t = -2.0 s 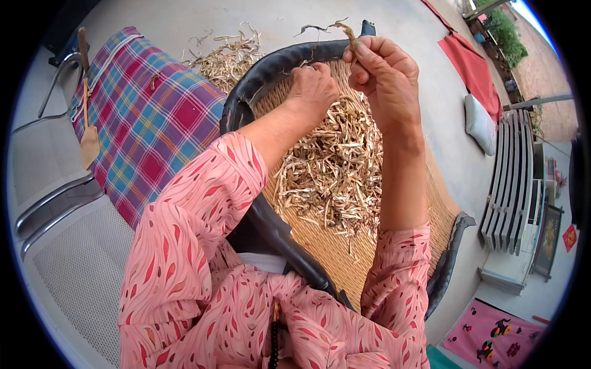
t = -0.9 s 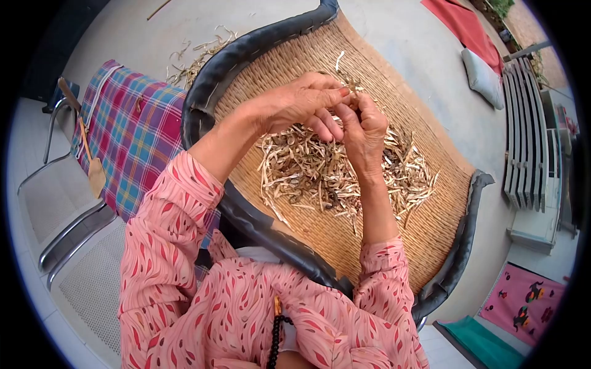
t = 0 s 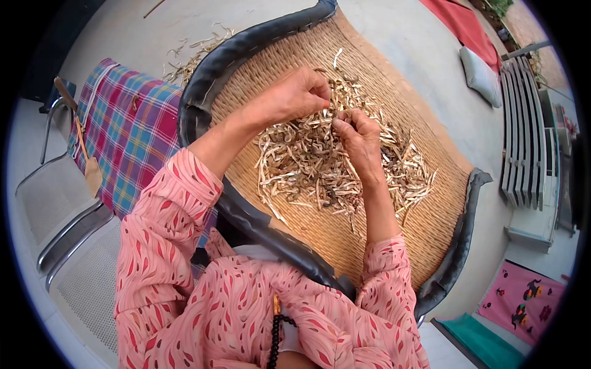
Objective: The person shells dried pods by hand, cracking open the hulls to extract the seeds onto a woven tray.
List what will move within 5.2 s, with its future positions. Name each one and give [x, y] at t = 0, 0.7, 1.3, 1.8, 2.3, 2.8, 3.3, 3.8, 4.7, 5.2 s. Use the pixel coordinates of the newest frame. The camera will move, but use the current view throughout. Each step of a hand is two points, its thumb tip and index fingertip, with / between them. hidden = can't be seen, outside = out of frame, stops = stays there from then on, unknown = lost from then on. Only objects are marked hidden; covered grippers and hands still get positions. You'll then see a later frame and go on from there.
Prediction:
pile of dried bean pods: [328, 157] [328, 157] [328, 157] [328, 157] [328, 157] [328, 157] [328, 157] [328, 157] [341, 154] [337, 140]
left hand: [326, 101]/[323, 103] [333, 110]/[337, 111] [312, 98]/[321, 93] [286, 109]/[290, 109] [281, 81]/[283, 80] [320, 103]/[321, 97] [317, 92]/[320, 91] [313, 94]/[313, 89] [315, 92]/[300, 84] [310, 88]/[296, 85]
right hand: [335, 122]/[338, 124] [338, 118]/[337, 122] [344, 117]/[342, 120] [268, 16]/outside [309, 115]/[305, 113] [318, 117]/[320, 119] [335, 115]/[330, 110] [320, 109]/[320, 101] [423, 160]/[435, 161] [294, 160]/[298, 136]

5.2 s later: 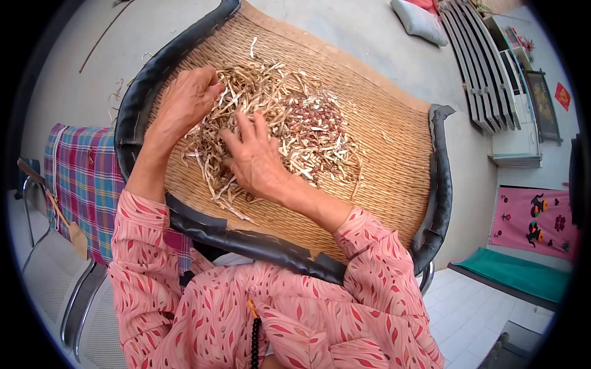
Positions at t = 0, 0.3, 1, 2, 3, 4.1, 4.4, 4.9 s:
pile of dried bean pods: [272, 125] [258, 142] stops
handful of dried bean pods: hidden hidden hidden [241, 98] [208, 71] [263, 105] [260, 94] [261, 97]
left hand: [220, 86]/[208, 88] [219, 80]/[206, 82] [224, 81]/[216, 81] [236, 64]/[236, 85] [215, 58]/[220, 66] [265, 108]/[259, 114] [263, 106]/[257, 103] [264, 105]/[253, 102]
right hand: [232, 158]/[229, 134] [291, 108]/[285, 110] [307, 118]/[309, 118] [247, 103]/[244, 106] [255, 123]/[249, 125] [276, 107]/[273, 103] [270, 92]/[269, 91] [267, 96]/[267, 104]

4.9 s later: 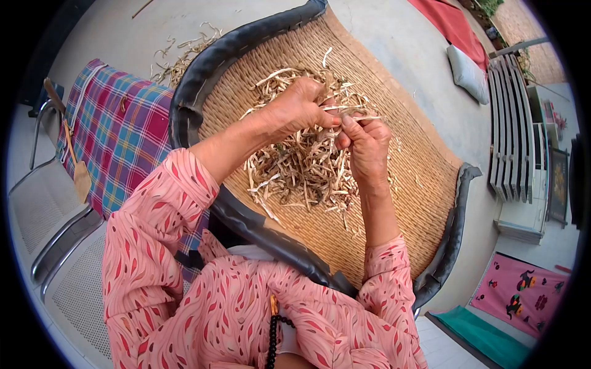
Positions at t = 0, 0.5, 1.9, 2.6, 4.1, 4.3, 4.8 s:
handful of dried bean pods: [340, 113] [344, 115] [334, 105] [337, 104] [309, 100] [301, 101] [299, 101]
left hand: [340, 121]/[331, 115] [343, 125]/[336, 118] [340, 114]/[338, 114] [341, 116]/[335, 117] [325, 83]/[332, 85] [320, 73]/[327, 76] [310, 67]/[311, 70]
right hand: [346, 114]/[342, 121] [351, 118]/[348, 118] [344, 108]/[342, 109] [351, 107]/[353, 116] [343, 110]/[341, 102] [311, 128]/[307, 121] [306, 121]/[302, 121]

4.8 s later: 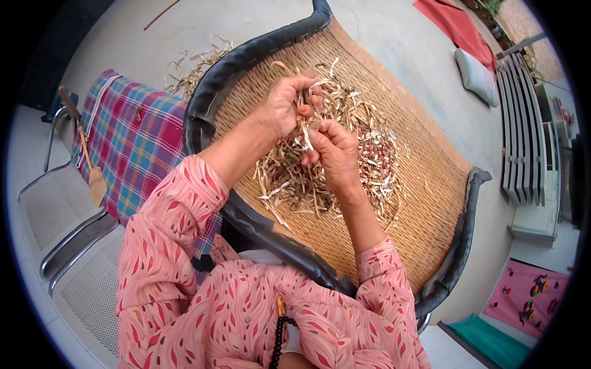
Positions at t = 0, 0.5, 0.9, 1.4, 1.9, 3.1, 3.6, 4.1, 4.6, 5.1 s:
handful of dried bean pods: [305, 111] [326, 91] [218, 24] hidden hidden hidden hidden hidden hidden hidden
pale dried bean pod: hidden hidden hidden [354, 130] [349, 133] [345, 136] [342, 136] [335, 128] [313, 90] hidden
left hand: [314, 78]/[316, 81] [336, 105]/[330, 106] [215, 8]/[195, 6] [355, 126]/[345, 129] [349, 129]/[346, 129] [349, 124]/[352, 124] [347, 122]/[351, 124] [338, 107]/[342, 107] [316, 84]/[314, 84] [336, 94]/[329, 94]
right hand: [312, 130]/[308, 130] [350, 121]/[345, 105] [329, 148]/[334, 159] [350, 133]/[350, 136] [347, 138]/[351, 145] [353, 135]/[349, 142] [348, 135]/[345, 140] [341, 136]/[337, 140] [339, 99]/[341, 105] [334, 104]/[334, 105]

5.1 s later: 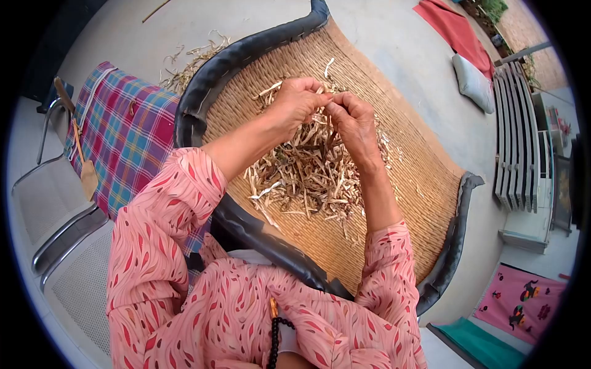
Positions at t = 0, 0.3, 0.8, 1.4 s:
brown dried bean pod: [330, 111] [317, 98] [313, 87] [338, 124]
left hand: [331, 94]/[324, 95] [307, 69]/[308, 75] [326, 87]/[319, 90] [339, 138]/[335, 138]
right hand: [328, 105]/[328, 106] [327, 126]/[328, 128] [335, 142]/[338, 149] [348, 128]/[346, 132]

